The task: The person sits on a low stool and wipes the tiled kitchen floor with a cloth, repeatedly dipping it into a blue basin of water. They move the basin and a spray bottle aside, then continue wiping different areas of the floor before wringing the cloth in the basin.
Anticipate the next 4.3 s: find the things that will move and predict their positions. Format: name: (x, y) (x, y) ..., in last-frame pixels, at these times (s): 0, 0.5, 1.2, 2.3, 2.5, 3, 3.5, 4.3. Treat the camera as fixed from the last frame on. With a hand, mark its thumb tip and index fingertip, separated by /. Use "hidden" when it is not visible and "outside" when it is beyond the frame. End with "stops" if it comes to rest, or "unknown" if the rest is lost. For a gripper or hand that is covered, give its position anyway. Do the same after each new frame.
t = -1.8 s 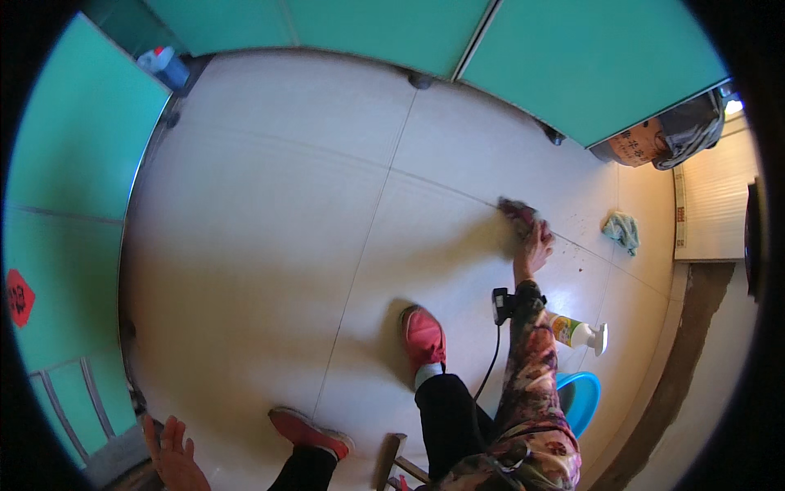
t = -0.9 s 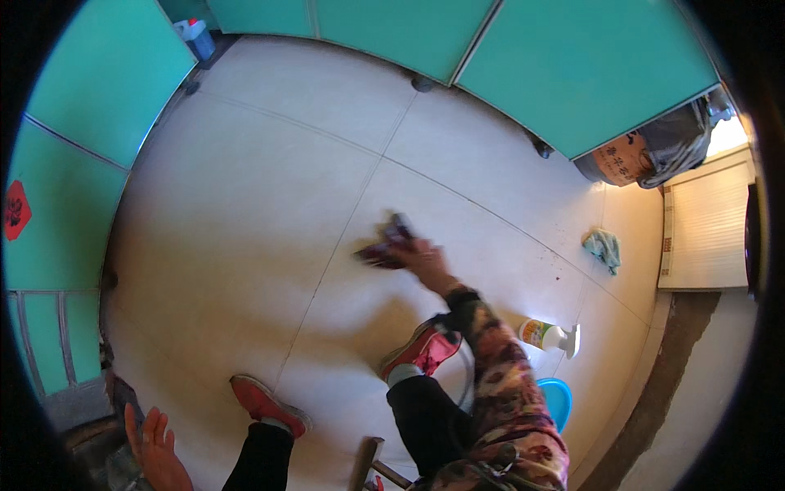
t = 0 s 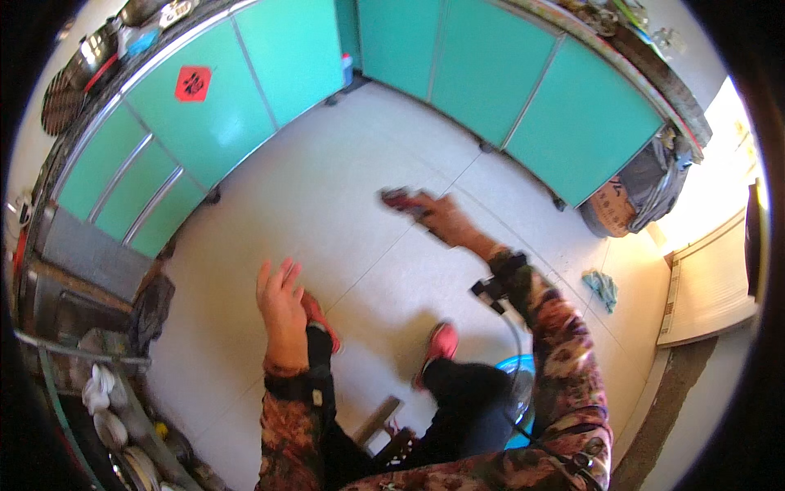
dark red striped cloth: (402, 201) (362, 313) (491, 222) (505, 251) stops
white spray bottle with orange label: (549, 311) (549, 311) (549, 311) (560, 316) (582, 305) stops
blue plastic basin: (518, 395) (518, 395) (518, 395) (518, 395) (518, 395) (518, 395) (504, 409) (546, 390)
left hand: (274, 267)/(270, 260) (319, 260)/(306, 246) (389, 330)/(382, 313) (333, 338)/(330, 322) (328, 337)/(324, 321) (335, 331)/(331, 316) (321, 257)/(322, 244) (105, 283)/(108, 268)
right hand: (421, 225)/(411, 207) (371, 322)/(357, 315) (482, 237)/(487, 225) (580, 314)/(583, 313) (599, 301)/(601, 299) (593, 361)/(606, 358) (488, 454)/(475, 459) (508, 430)/(507, 433)

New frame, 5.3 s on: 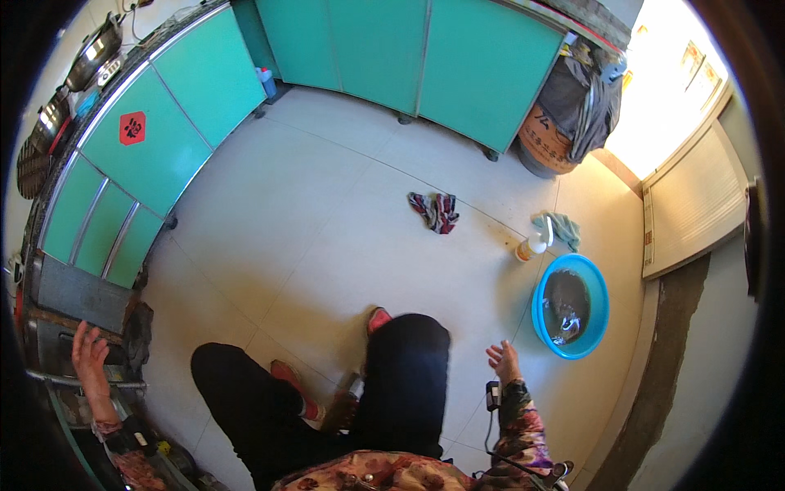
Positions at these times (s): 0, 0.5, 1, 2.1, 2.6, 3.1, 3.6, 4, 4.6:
dark red striped cloth: (435, 211) (435, 211) (372, 210) (308, 289) (316, 214) (474, 209) (359, 277) (454, 239) (391, 292)
left hand: (84, 341)/(83, 325) (248, 297)/(246, 284) (237, 353)/(226, 344) (238, 338)/(230, 331) (255, 331)/(252, 325) (245, 334)/(243, 327) (256, 342)/(255, 335) (264, 381)/(259, 369) (263, 394)/(254, 379)
right hand: (509, 336)/(503, 337) (437, 220)/(445, 201) (383, 236)/(377, 225) (333, 304)/(329, 299) (329, 227)/(325, 218) (472, 221)/(475, 208) (375, 288)/(372, 279) (451, 254)/(451, 240) (408, 297)/(400, 292)

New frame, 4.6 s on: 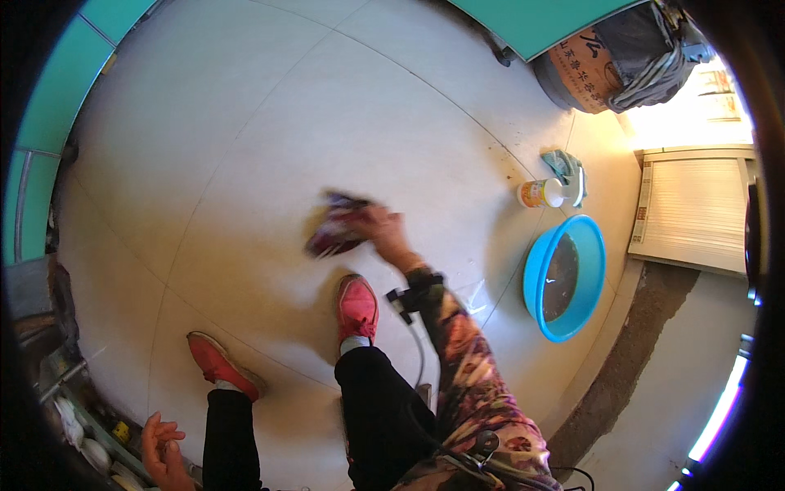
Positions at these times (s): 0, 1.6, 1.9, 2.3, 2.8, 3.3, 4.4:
dark red striped cloth: (340, 225) (286, 280) (379, 254) (182, 358) (198, 279) (364, 182) (430, 277)
left hand: (173, 440)/(157, 412) outside outside outside (205, 482)/(193, 468) (210, 482)/(196, 468) outside
right hand: (365, 233)/(352, 225) (322, 291)/(299, 276) (392, 275)/(388, 257) (205, 350)/(181, 355) (218, 275)/(209, 268) (364, 202)/(364, 187) (442, 293)/(440, 277)

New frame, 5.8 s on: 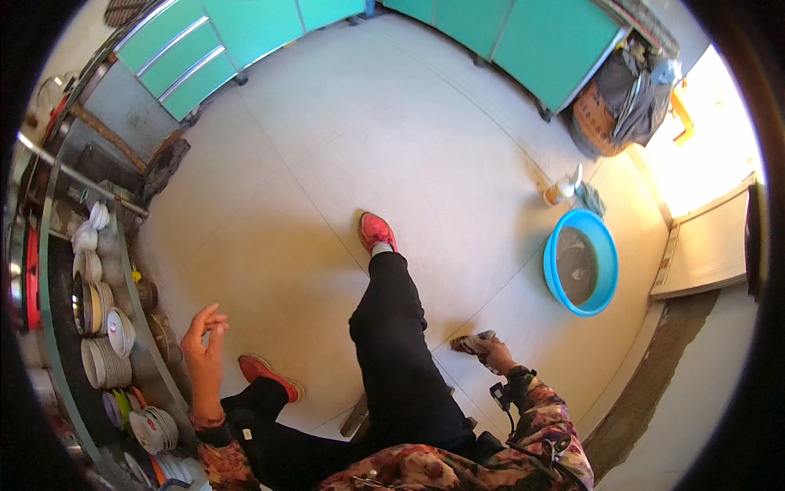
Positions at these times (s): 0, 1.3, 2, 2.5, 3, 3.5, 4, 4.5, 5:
dark red striped cloth: (472, 344) (346, 215) (417, 250) (296, 181) (196, 311) (324, 203) (225, 316) (222, 324) (255, 423)
left hand: (219, 327)/(215, 308) (211, 345)/(210, 331) (215, 354)/(213, 343) (189, 350)/(185, 340) (188, 358)/(186, 351) (240, 367)/(235, 356) (219, 343)/(207, 339) (238, 325)/(225, 310) (259, 413)/(243, 415)
right hand: (482, 351)/(475, 338) (364, 225)/(348, 213) (415, 269)/(418, 248) (298, 205)/(295, 183) (211, 323)/(200, 316) (328, 219)/(331, 204) (237, 328)/(227, 314) (258, 290)/(267, 279) (272, 324)/(262, 315)

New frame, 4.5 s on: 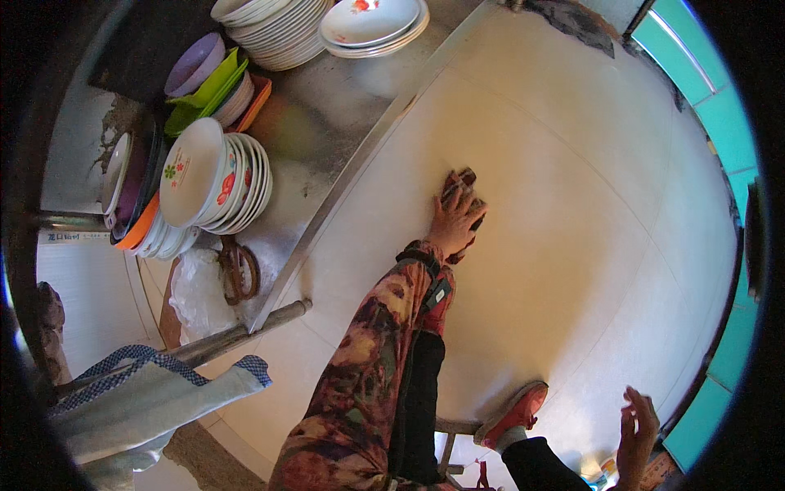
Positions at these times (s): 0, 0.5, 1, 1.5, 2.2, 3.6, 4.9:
dark red striped cloth: (459, 203) (327, 296) (408, 174) (521, 271) (553, 444) (332, 325) (426, 335)
left hand: (470, 232)/(483, 204) (346, 297)/(331, 276) (427, 193)/(418, 156) (541, 315)/(538, 278) outside (284, 365)/(283, 349) (245, 326)/(225, 322)
right hand: (629, 406)/(630, 391) (585, 421)/(589, 397) (584, 429)/(595, 401) (553, 485)/(572, 459) (530, 466)/(541, 460) (341, 325)/(334, 313) (424, 356)/(428, 336)

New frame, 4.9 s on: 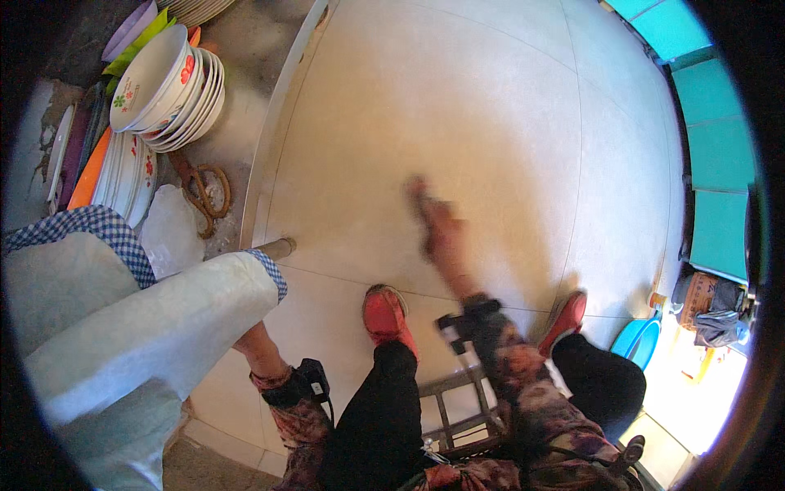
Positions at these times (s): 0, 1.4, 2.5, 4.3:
dark red striped cloth: (424, 209) (433, 294) (459, 279) (540, 278)
left hand: (232, 287)/(207, 283) (546, 267)/(536, 234) (565, 229)/(557, 218) (540, 239)/(530, 231)
right hand: (433, 237)/(427, 210) (439, 307)/(428, 294) (466, 285)/(456, 278) (545, 281)/(541, 268)

